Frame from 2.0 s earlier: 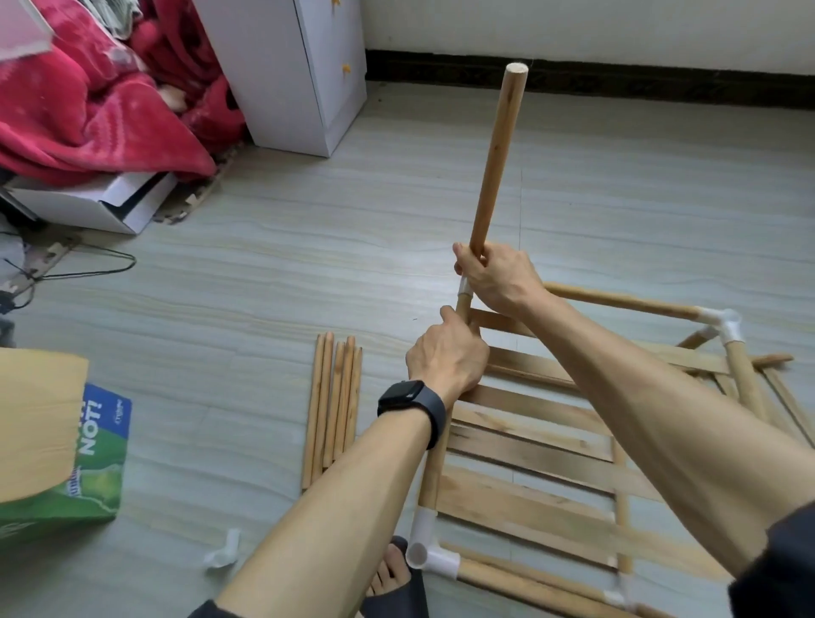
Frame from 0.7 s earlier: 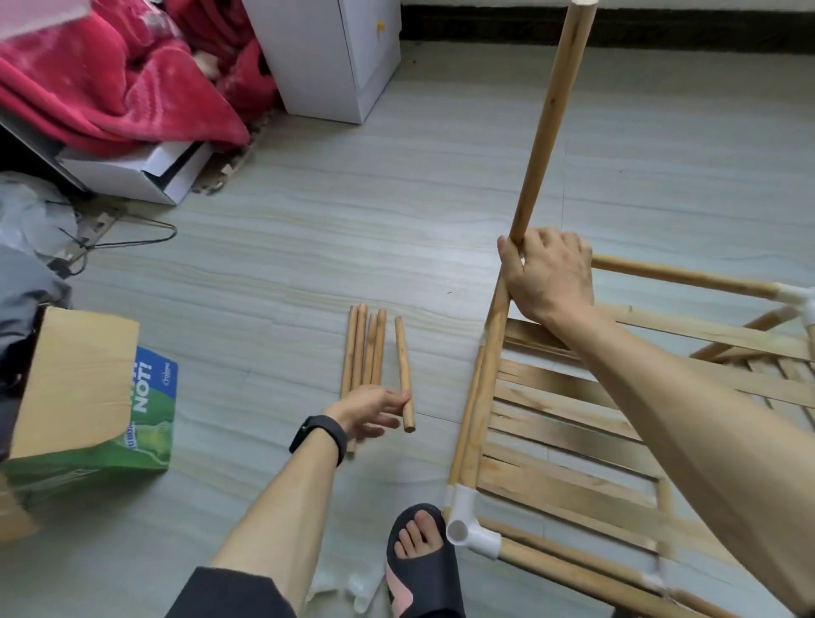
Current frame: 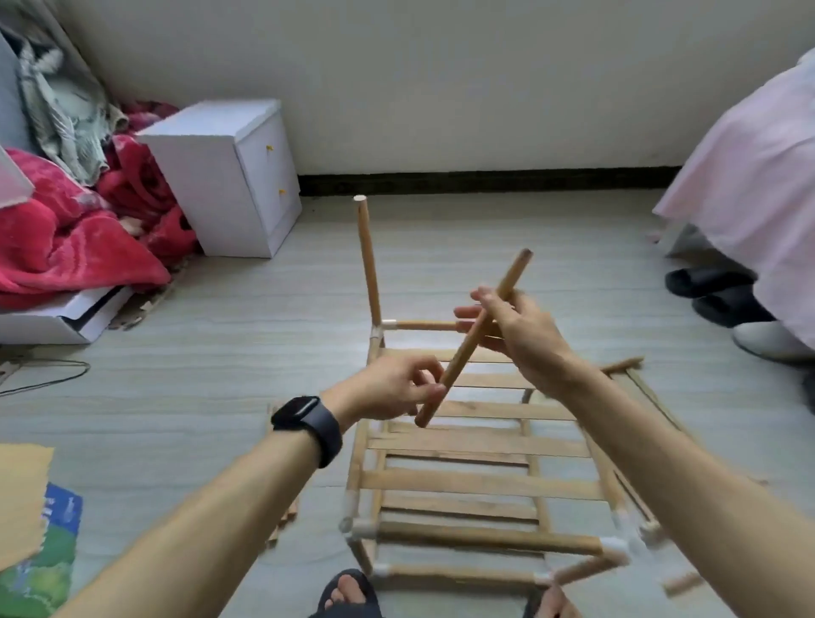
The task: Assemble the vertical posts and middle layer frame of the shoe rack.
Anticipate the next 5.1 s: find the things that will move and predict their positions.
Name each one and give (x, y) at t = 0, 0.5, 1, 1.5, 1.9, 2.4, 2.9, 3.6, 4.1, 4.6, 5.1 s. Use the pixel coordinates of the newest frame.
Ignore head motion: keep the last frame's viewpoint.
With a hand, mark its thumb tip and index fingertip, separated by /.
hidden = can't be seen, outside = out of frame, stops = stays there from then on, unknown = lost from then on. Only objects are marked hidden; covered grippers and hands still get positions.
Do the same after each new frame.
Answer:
wooden rod: (474, 338) (609, 331) (626, 279) (601, 251) (577, 252) (572, 259) (546, 248) stops
wooden rod: (299, 444) (299, 444) (299, 444) (299, 444) (299, 444) (299, 444) (298, 444) (298, 445) (323, 387) (338, 365) (439, 386)
left hand: (447, 385)/(445, 384) (552, 380)/(534, 375) (517, 370)/(502, 339) (518, 370)/(503, 340) (516, 370)/(500, 341) (472, 365)/(472, 336) (331, 415)/(325, 381) (300, 498)/(294, 502) (278, 398)/(276, 401) (348, 302)/(350, 299) (356, 500)/(371, 427)
right hand: (479, 286)/(471, 298) (618, 291)/(604, 297) (622, 244)/(634, 264) (592, 223)/(600, 246) (563, 241)/(570, 256) (552, 285)/(585, 274) (369, 359)/(394, 329) (365, 367)/(383, 342) (361, 352)/(385, 327) (333, 344)/(336, 328) (433, 318)/(441, 345)

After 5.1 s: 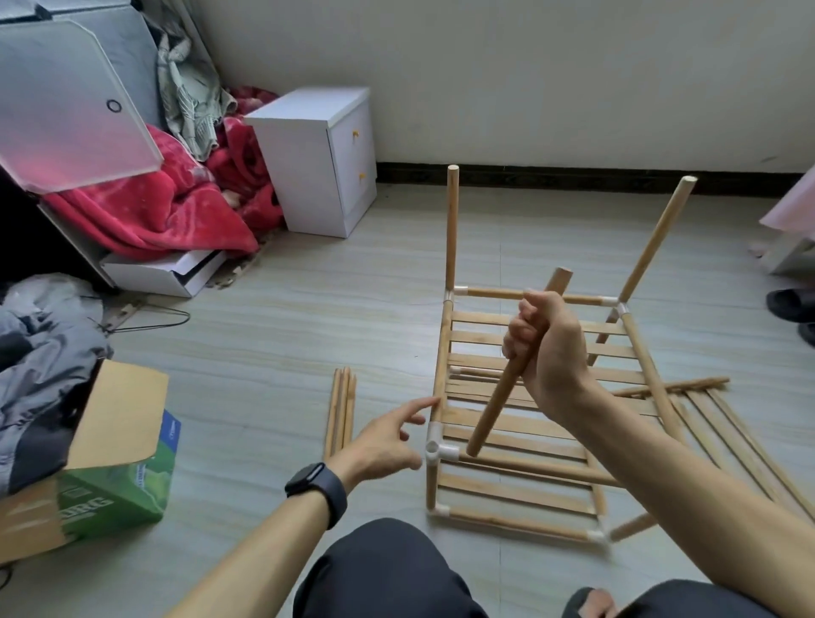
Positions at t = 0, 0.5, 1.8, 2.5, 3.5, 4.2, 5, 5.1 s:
wooden rod: (517, 363) (473, 367) (428, 385) (443, 365) stops
wooden rod: (350, 410) (350, 410) (350, 410) (350, 410) (350, 410) (350, 410) (365, 404) (376, 379)
left hand: (422, 459)/(441, 397) (440, 467)/(451, 411) (438, 465)/(452, 421) (513, 259)/(515, 293) (490, 278)/(496, 305) (348, 405)/(340, 395) (376, 439)/(375, 449) (386, 413)/(384, 422)
right hand: (524, 295)/(531, 321) (464, 310)/(487, 342) (402, 360)/(426, 384) (489, 450)/(471, 392) (492, 449)/(476, 391) (425, 366)/(422, 341) (427, 368)/(428, 359) (423, 369)/(425, 356)

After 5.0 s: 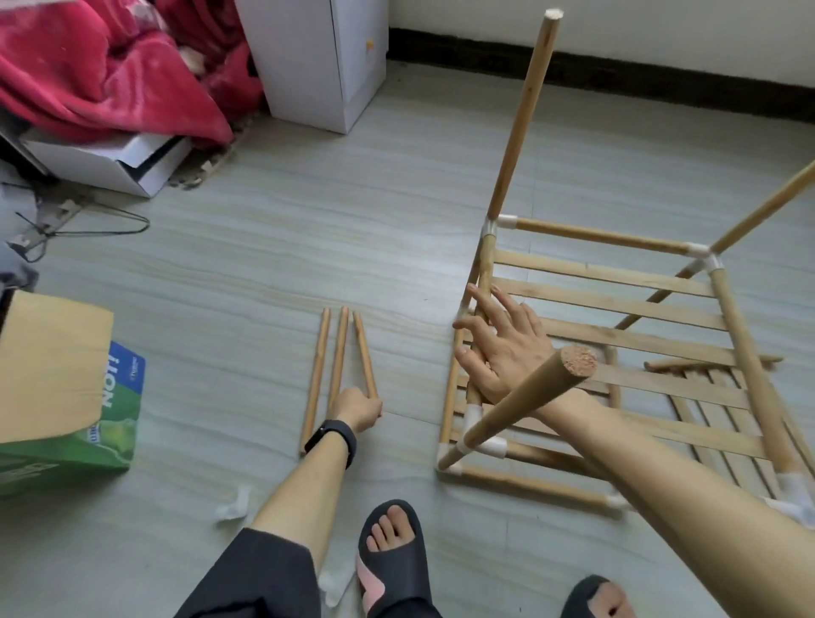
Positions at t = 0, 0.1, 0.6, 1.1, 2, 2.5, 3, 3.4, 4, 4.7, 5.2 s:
wooden rod: (365, 359) (382, 336) outside outside outside outside outside outside outside outside outside
left hand: (378, 403)/(375, 413) (393, 381)/(390, 388) (562, 216)/(571, 209) outside (725, 440)/(709, 375) (720, 440)/(708, 376) (718, 445)/(703, 379) (701, 421)/(694, 361) (687, 400)/(682, 346) (484, 457)/(475, 445) (281, 513)/(281, 488)
right hand: (459, 347)/(456, 328) (455, 351)/(452, 324) (585, 256)/(655, 134) outside outside outside outside outside outside (569, 448)/(589, 418) (448, 396)/(457, 322)

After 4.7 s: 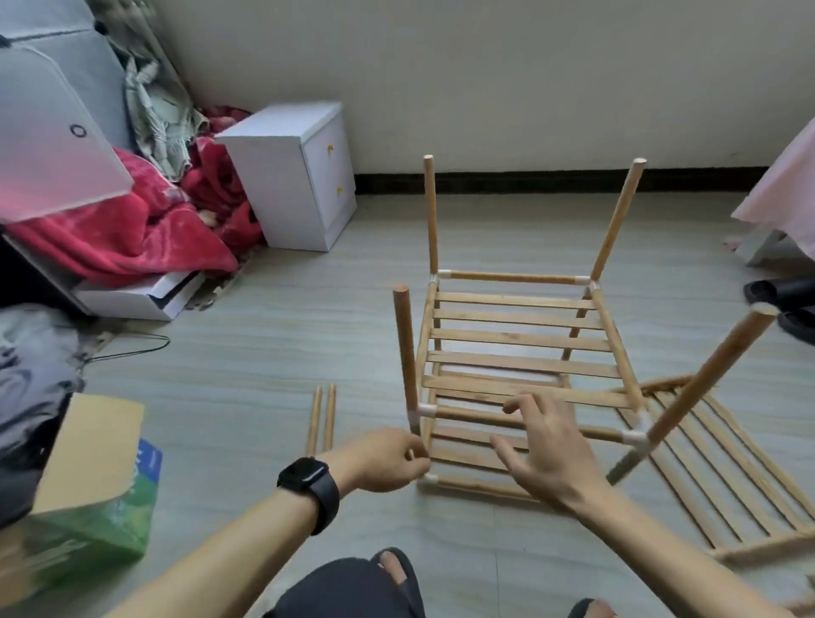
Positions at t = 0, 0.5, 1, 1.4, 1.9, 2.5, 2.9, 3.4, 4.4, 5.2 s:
white plastic corner connector: hidden hidden (301, 589) (315, 371) (415, 198) (411, 245) (402, 262) (405, 271) stops
left hand: (430, 458)/(429, 457) (281, 570)/(281, 551) (291, 580)/(295, 579) (303, 368)/(309, 371) (393, 177)/(418, 211) (384, 186)/(385, 224) (384, 233)/(406, 238) (396, 260)/(413, 251) (336, 313)/(349, 315) (243, 579)/(252, 553)
right hand: (490, 438)/(504, 415) (397, 413)/(406, 365) (400, 413)/(409, 367) (413, 409)/(421, 357) (433, 178)/(418, 179) (424, 223)/(414, 232) (416, 242)/(419, 247) (420, 270)/(422, 270) (370, 398)/(379, 400) (349, 525)/(352, 520)

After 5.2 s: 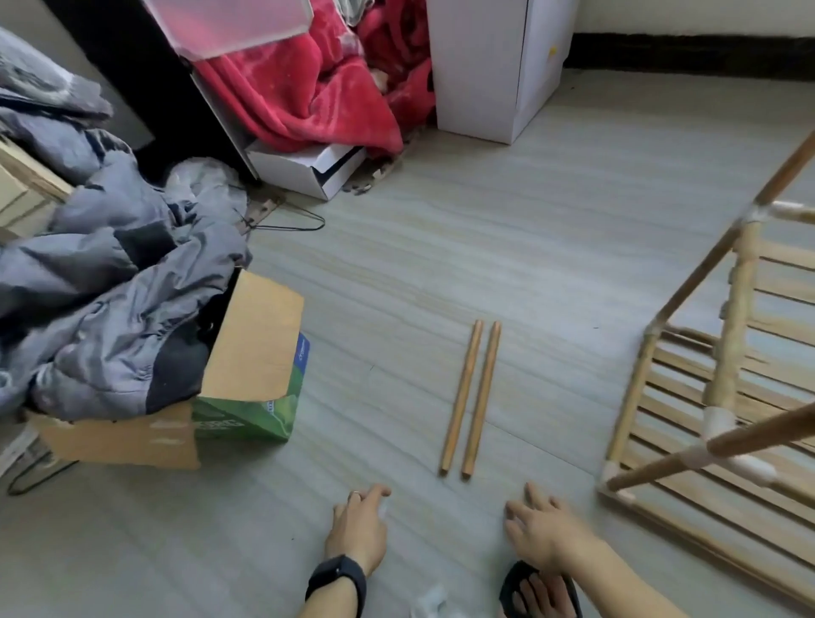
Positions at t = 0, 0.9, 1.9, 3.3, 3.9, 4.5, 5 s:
white plastic corner connector: hidden (778, 201) hidden outside stops
white plastic corner connector: (430, 603) (430, 603) (430, 603) (430, 603) (430, 603) (431, 601) (533, 386)
left hand: (379, 515)/(389, 487) outside unknown

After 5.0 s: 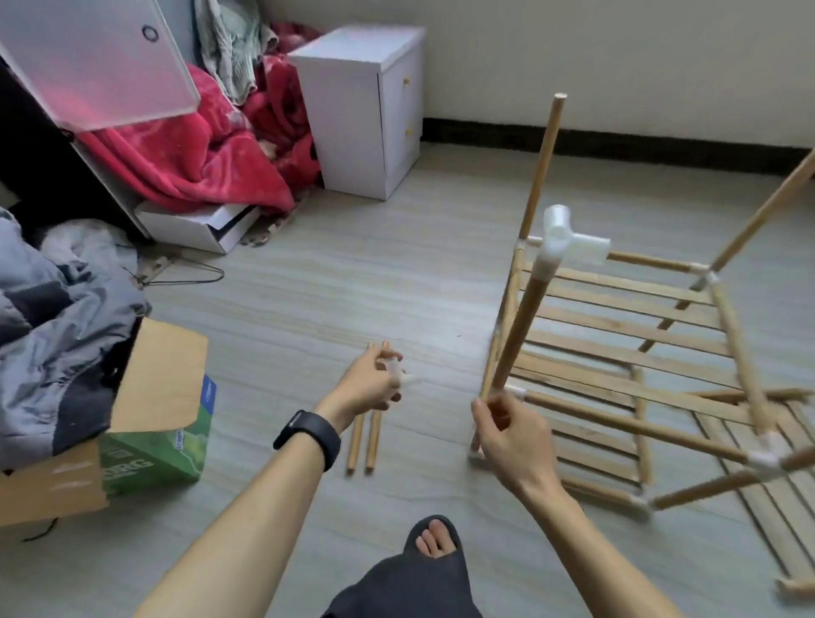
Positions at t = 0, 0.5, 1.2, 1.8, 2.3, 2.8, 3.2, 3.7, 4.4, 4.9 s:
wooden shoe rack frame: (624, 350) (628, 351) (574, 331) (568, 360) stops
wooden rod: (521, 329) (521, 329) (722, 378) outside stops
white plastic corner connector: (399, 375) (473, 320) (525, 389) outside outside (659, 156) (596, 199) (588, 218) (587, 222) (602, 233)
left hand: (403, 377)/(401, 358) (448, 313)/(448, 296) (496, 378)/(513, 365) (731, 295)/(723, 251) (621, 187)/(612, 142) (509, 168)/(527, 170) (481, 175)/(509, 184) (484, 199)/(488, 210) (486, 200)/(477, 216) (494, 202)/(504, 217)
right hand: (473, 399)/(476, 415) (491, 368)/(493, 375) (656, 404)/(667, 405) (675, 326)/(660, 356) (661, 195)/(636, 178) (530, 248)/(544, 221) (503, 275)/(520, 247) (506, 280)/(500, 248) (540, 241)/(528, 219) (551, 260)/(552, 259)

